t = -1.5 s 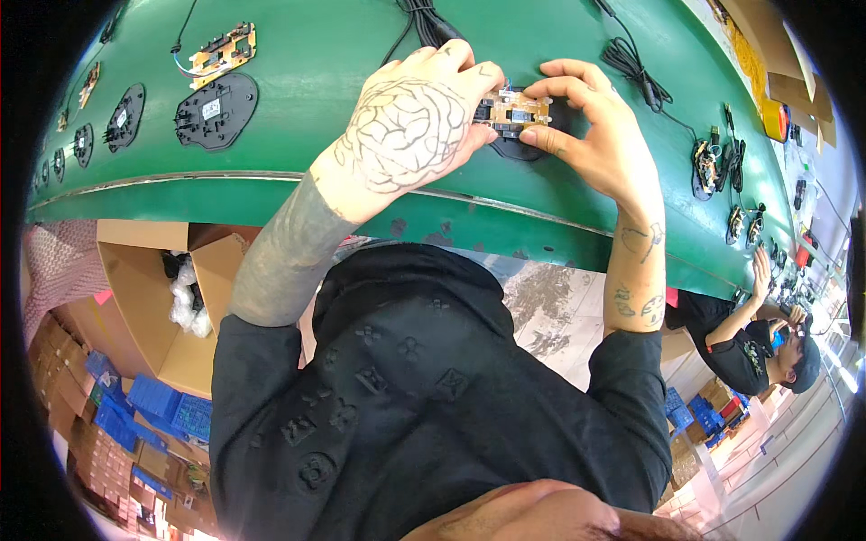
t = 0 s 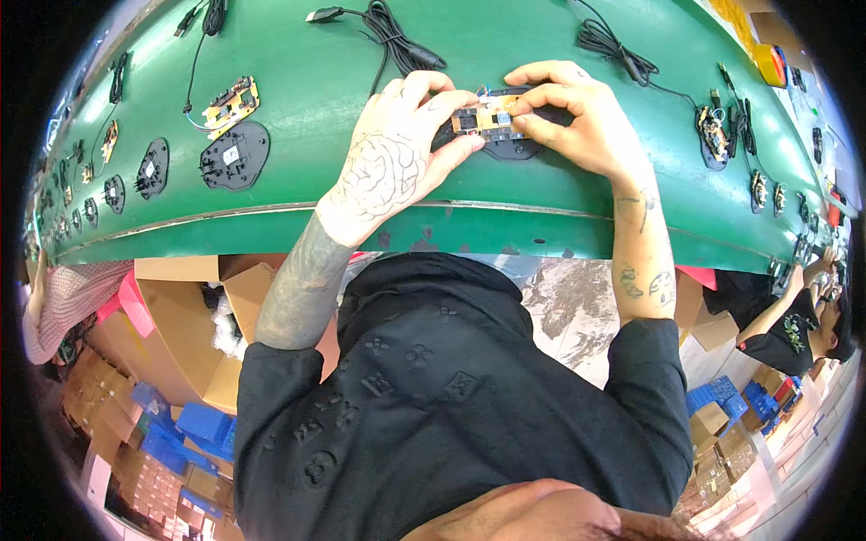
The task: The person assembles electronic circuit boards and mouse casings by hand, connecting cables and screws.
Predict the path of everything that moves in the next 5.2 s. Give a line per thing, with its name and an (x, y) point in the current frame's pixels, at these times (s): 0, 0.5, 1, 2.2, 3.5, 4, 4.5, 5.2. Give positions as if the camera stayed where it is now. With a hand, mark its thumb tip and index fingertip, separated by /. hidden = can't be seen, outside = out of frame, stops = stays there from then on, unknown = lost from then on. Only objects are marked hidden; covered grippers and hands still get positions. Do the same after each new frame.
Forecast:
black mouse base plate: (513, 134) (503, 132) (504, 131) (642, 103) stops
circuit board with USB cable: (492, 118) (491, 117) (489, 121) (673, 94) stops
black mouse base plate: (235, 156) (235, 156) (235, 156) (275, 141) (394, 129) (394, 129) (414, 128) (417, 133)
circuit board with USB cable: (231, 105) (231, 105) (231, 105) (231, 105) (392, 62) (403, 66) (394, 73) (373, 131)
left hand: (477, 143)/(469, 101) (427, 134)/(427, 123) (428, 136)/(435, 122) (270, 171)/(234, 145) (344, 113)/(335, 111) (357, 130)/(345, 128) (363, 114)/(383, 96) (376, 141)/(382, 107)
right hand: (520, 118)/(521, 105) (521, 118)/(523, 106) (523, 118)/(527, 111) (406, 99)/(382, 61) (420, 78)/(427, 12) (421, 85)/(419, 23) (423, 83)/(423, 41) (462, 152)/(419, 135)

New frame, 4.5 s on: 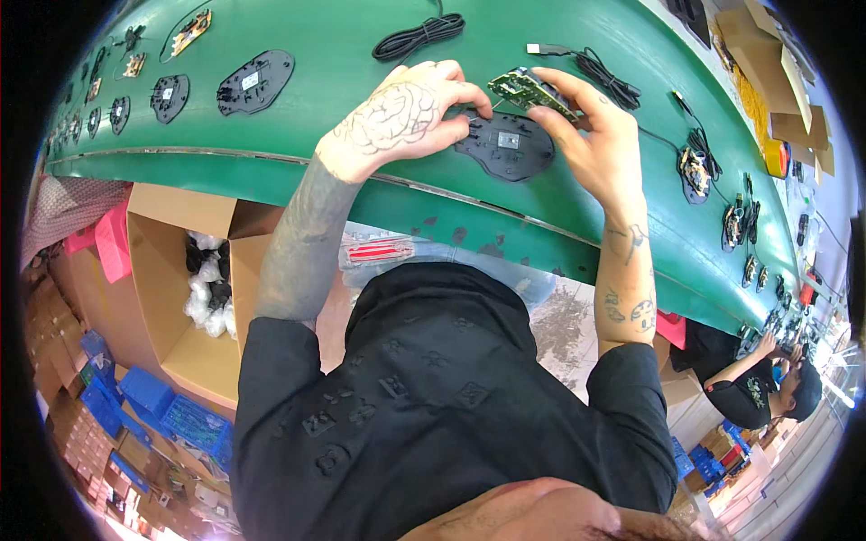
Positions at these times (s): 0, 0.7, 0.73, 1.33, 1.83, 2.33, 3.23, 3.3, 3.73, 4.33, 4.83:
black mouse base plate: (506, 145) (511, 150) (512, 152) (520, 162) (540, 163) (558, 176) (576, 188) (577, 189) (576, 187) (582, 191) (586, 192)
circuit board with USB cable: (533, 95) (499, 136) (500, 137) (512, 136) (536, 145) (563, 160) (577, 174) (577, 174) (576, 173) (586, 177) (594, 180)
left hand: (454, 116)/(477, 106) (463, 145)/(481, 117) (467, 148)/(482, 118) (499, 168)/(495, 132) (521, 164)/(524, 128) (533, 176)/(527, 146) (548, 187)/(550, 151) (549, 185)/(550, 149) (551, 183)/(551, 146) (549, 187)/(554, 152) (554, 195)/(560, 156)
right hand: (529, 109)/(539, 74) (532, 178)/(505, 153) (533, 179)/(506, 153) (556, 180)/(518, 150) (564, 168)/(540, 151) (569, 180)/(570, 152) (582, 181)/(587, 167) (584, 179)/(589, 170) (587, 174)/(592, 168) (585, 193)/(596, 156) (592, 194)/(601, 175)

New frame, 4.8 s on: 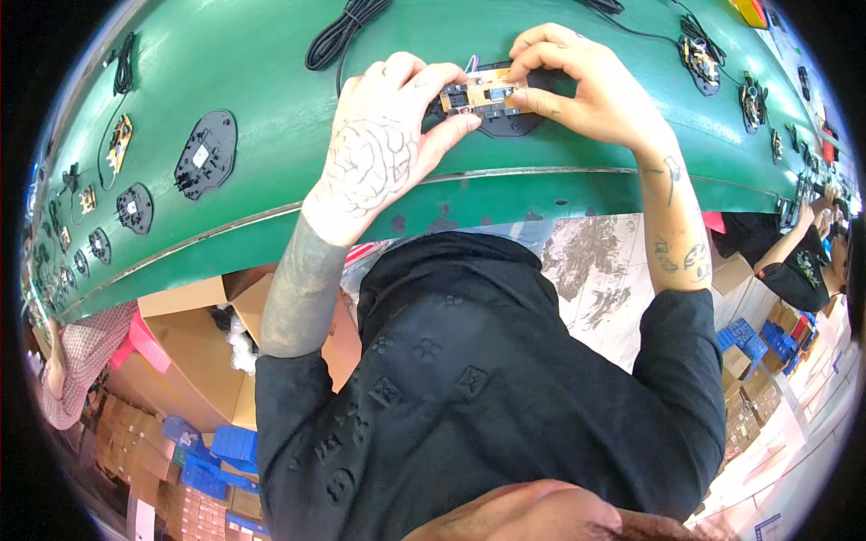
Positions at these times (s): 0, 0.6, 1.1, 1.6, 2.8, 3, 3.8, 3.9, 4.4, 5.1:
black mouse base plate: (501, 107) (498, 107) (496, 108) (498, 108) (621, 72) (662, 86) (661, 91) (660, 94) (692, 110) (692, 110)
circuit board with USB cable: (482, 92) (479, 95) (479, 94) (484, 93) (621, 61) (663, 76) (663, 83) (662, 86) (690, 98) (690, 98)
black mouse base plate: (206, 156) (206, 156) (206, 156) (206, 156) (206, 156) (206, 156) (206, 156) (206, 156) (206, 156) (307, 103)
left hand: (471, 125)/(456, 79) (470, 125)/(458, 80) (423, 121)/(417, 100) (411, 116)/(427, 101) (443, 34)/outside outside unknown
right hand: (517, 103)/(519, 77) (518, 91)/(514, 78) (513, 91)/(516, 80) (515, 92)/(519, 81) (594, 67)/(595, 47) (645, 71)/(648, 59) (650, 79)/(656, 69) (652, 83)/(658, 73) (465, 4)/outside outside

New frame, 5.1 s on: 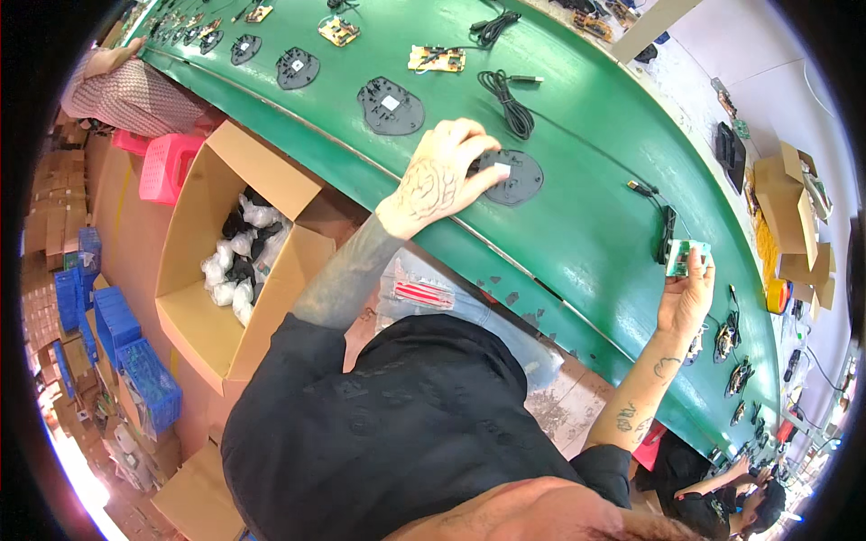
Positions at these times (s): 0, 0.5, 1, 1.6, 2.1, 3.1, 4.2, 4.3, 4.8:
black mouse base plate: (506, 176) (567, 241) (574, 247) (574, 247) (573, 249) (576, 258) (575, 258) (580, 262) (583, 263)
circuit board with USB cable: (687, 258) (648, 211) (646, 203) (597, 208) (601, 212) (574, 242) (569, 242) (575, 248) (574, 251)
left hand: (501, 164)/(499, 140) (547, 251)/(560, 215) (571, 234)/(569, 202) (536, 221)/(528, 214) (539, 220)/(557, 218) (553, 256)/(562, 223) (552, 250)/(565, 220) (557, 255)/(566, 227) (556, 262)/(564, 233)
right hand: (691, 250)/(699, 239) (630, 215)/(668, 185) (631, 221)/(647, 170) (587, 214)/(604, 189) (595, 218)/(605, 198) (577, 276)/(572, 253) (576, 272)/(575, 251) (586, 264)/(596, 240) (582, 269)/(595, 235)

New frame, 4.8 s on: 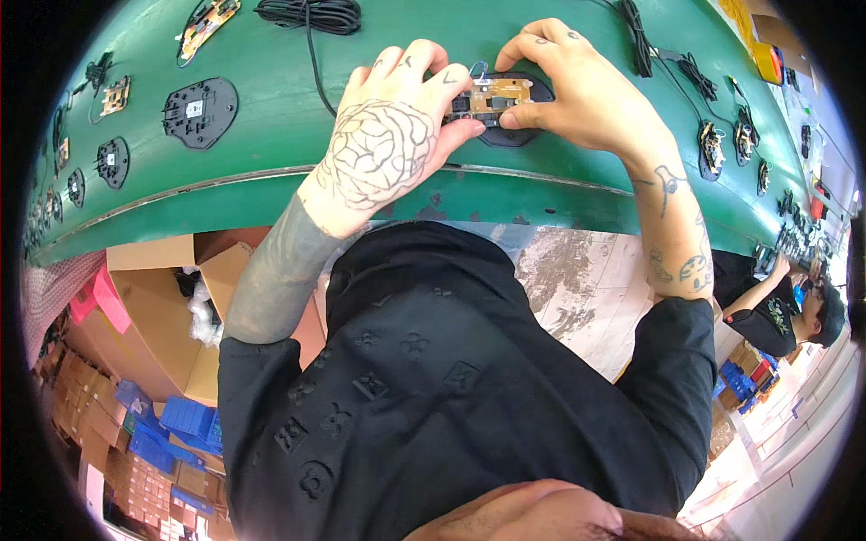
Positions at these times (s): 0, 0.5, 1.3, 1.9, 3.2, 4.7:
black mouse base plate: (506, 112) (502, 116) (497, 115) (499, 116) (666, 102) hidden
circuit board with USB cable: (490, 100) (487, 102) (481, 103) (487, 103) (660, 93) hidden
black mouse base plate: (200, 112) (200, 112) (200, 112) (200, 112) (200, 112) (473, 89)
circuit board with USB cable: (207, 26) (207, 26) (207, 26) (207, 26) (207, 26) (526, 86)
left hand: (471, 127)/(460, 86) (476, 131)/(465, 85) (417, 122)/(412, 108) (421, 119)/(425, 104) (354, 87)/(334, 88) (517, 136)/(489, 65)
right hand: (514, 117)/(508, 64) (529, 111)/(525, 90) (516, 105)/(516, 92) (515, 106)/(518, 95) (646, 86)/(650, 73) (541, 99)/(537, 53)

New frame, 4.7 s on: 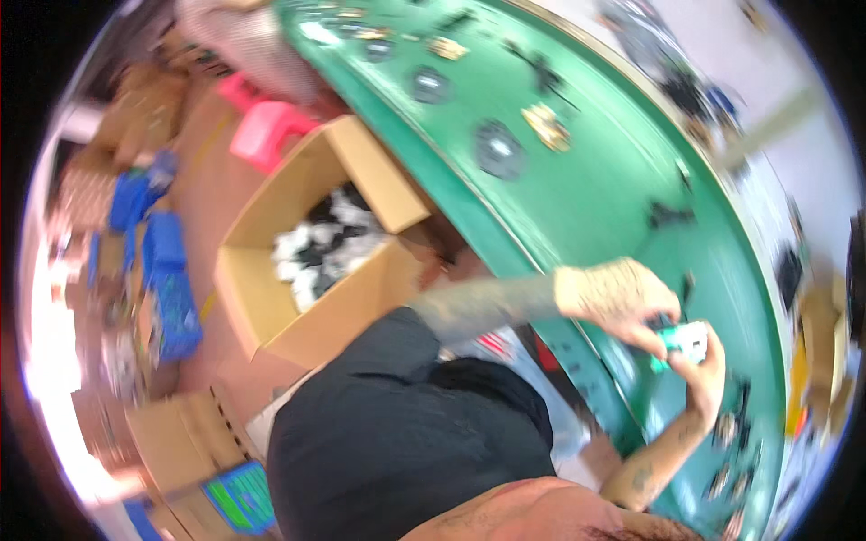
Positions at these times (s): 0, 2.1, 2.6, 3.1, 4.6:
black mouse base plate: (660, 329) (669, 359) (663, 358) (661, 362) (655, 371)
circuit board with USB cable: (681, 344) (688, 357) (681, 349) (680, 363) (672, 361)
left hand: (655, 364)/(667, 323) (640, 328)/(661, 322) (635, 356)/(652, 330) (639, 341)/(655, 317) (635, 358)/(653, 332)
right hand: (667, 357)/(681, 333) (650, 375)/(652, 350) (651, 383)/(647, 354) (660, 365)/(653, 341) (655, 372)/(664, 360)

